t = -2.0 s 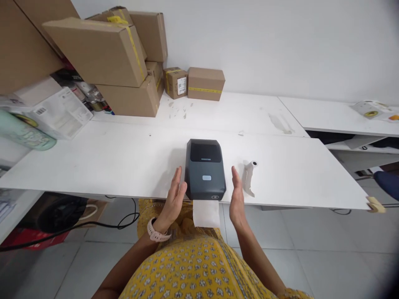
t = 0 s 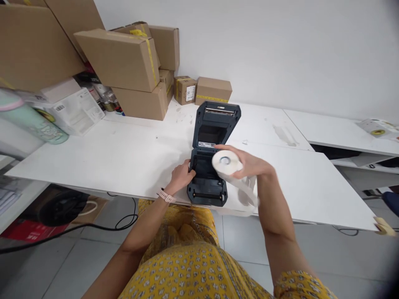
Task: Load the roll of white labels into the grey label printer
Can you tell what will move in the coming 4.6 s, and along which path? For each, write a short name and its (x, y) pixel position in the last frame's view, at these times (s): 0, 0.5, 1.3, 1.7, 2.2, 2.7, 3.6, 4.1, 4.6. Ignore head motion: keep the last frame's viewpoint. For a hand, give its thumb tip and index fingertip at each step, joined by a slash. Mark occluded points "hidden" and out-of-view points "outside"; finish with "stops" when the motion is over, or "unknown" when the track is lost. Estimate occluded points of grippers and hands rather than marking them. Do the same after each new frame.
large white label roll: (226, 164) (236, 163) (233, 166) stops
thin white paper roll: hidden hidden (259, 173) (207, 172) stops
left hand: (191, 171)/(191, 161) (191, 171)/(191, 161) (192, 171)/(192, 161) (193, 170)/(191, 161) (195, 169)/(192, 159) (200, 171)/(199, 166) (201, 174)/(200, 164) (198, 176)/(194, 161) unknown
right hand: (227, 177)/(214, 148) (234, 169)/(233, 155) (259, 175)/(254, 167) (205, 176)/(200, 167) (204, 177)/(197, 168) (200, 182)/(198, 167) (200, 210)/(198, 191) (213, 202)/(208, 182) (250, 95)/(228, 101)

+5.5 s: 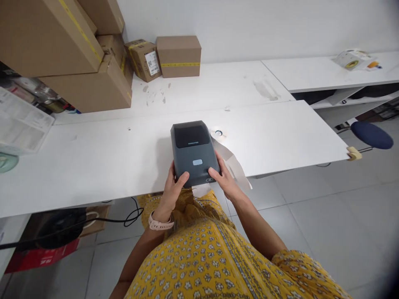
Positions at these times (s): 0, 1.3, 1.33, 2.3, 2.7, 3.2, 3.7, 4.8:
grey label printer: (194, 154) (193, 155) (193, 155) (192, 140) (190, 133) stops
thin white paper roll: (194, 155) (194, 155) (194, 155) (194, 155) (194, 155) (194, 155) (194, 155) (243, 146)
left hand: (185, 170)/(178, 157) (206, 195)/(210, 201) (203, 197)/(208, 203) unknown
right hand: (208, 167)/(213, 149) (203, 175)/(198, 163) (200, 175)/(196, 164) (215, 116)/(215, 93) (198, 112)/(205, 77) (199, 125)/(190, 125) (191, 162)/(183, 155) (246, 147)/(240, 137)

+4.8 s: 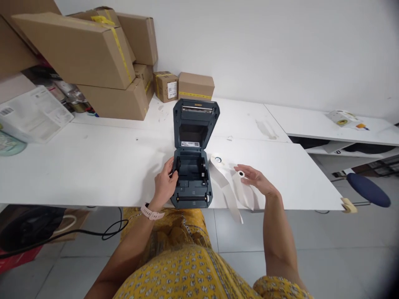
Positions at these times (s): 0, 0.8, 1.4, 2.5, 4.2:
large white label roll: (217, 164) (216, 161) (188, 169) stops
left hand: (176, 172)/(174, 157) (174, 172)/(174, 157) (174, 172)/(173, 158) (175, 171)/(177, 162) (184, 204)/(171, 181)
right hand: (242, 178)/(239, 167) (215, 173)/(212, 164) (188, 177)/(186, 163) (181, 213)/(179, 188) (222, 114)/(208, 118)

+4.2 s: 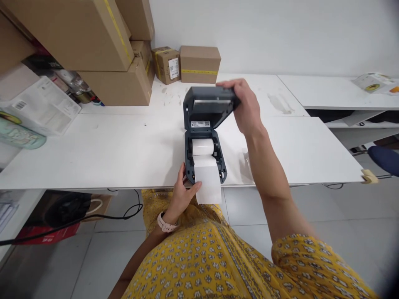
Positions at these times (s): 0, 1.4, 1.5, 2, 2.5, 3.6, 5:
grey label printer: (205, 135) (206, 151) (206, 152) (205, 154) (206, 156) (206, 155) (204, 133)
left hand: (200, 181)/(184, 162) (198, 167)/(188, 155) (198, 168)/(188, 154) (182, 185)/(179, 179) (215, 194)/(211, 208) (187, 171)/(181, 158) (190, 153)/(187, 147)
right hand: (238, 79)/(220, 88) (218, 166)/(221, 151) (218, 167)/(221, 151) (233, 168)/(220, 156) (230, 168)/(219, 157) (231, 169)/(226, 155) (207, 114)/(206, 106)

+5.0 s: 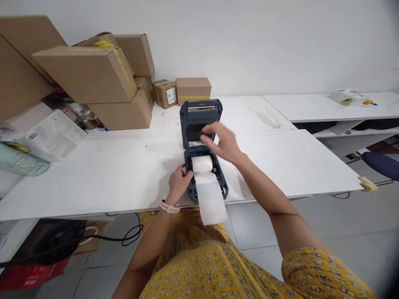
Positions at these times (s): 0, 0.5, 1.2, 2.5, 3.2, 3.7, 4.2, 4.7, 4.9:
large white label roll: (202, 164) (201, 165) (234, 155) (231, 153) stops
thin white paper roll: (249, 167) (249, 167) (249, 167) (249, 167) (249, 168) (270, 162) (203, 172) stops
right hand: (202, 136)/(201, 129) (202, 176)/(190, 161) (236, 164)/(228, 149) (262, 153)/(260, 150) (251, 174)/(244, 164) (268, 169)/(258, 160) (203, 175)/(194, 170) (203, 175)/(193, 168) (205, 175)/(196, 171)

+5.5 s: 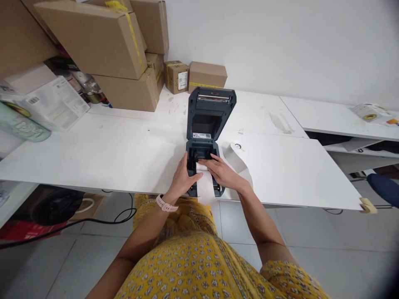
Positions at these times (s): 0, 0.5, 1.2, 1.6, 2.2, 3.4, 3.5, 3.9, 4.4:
grey label printer: (206, 142) (206, 142) (206, 142) (206, 142) (207, 159) (204, 164) (205, 163) (205, 165) (206, 167)
left hand: (201, 173)/(188, 151) (201, 174)/(189, 151) (207, 189)/(209, 177) (208, 192)/(209, 181) (208, 221)/(214, 212) (196, 178)/(190, 164) (192, 183)/(186, 170) (211, 198)/(210, 201) (200, 206)/(198, 207)
right hand: (211, 168)/(195, 163) (211, 168)/(196, 164) (211, 167)/(208, 160) (239, 130)/(243, 115) (245, 139)/(223, 136) (221, 178)/(224, 164) (221, 178)/(224, 165) (222, 178)/(223, 164) (210, 182)/(207, 174)

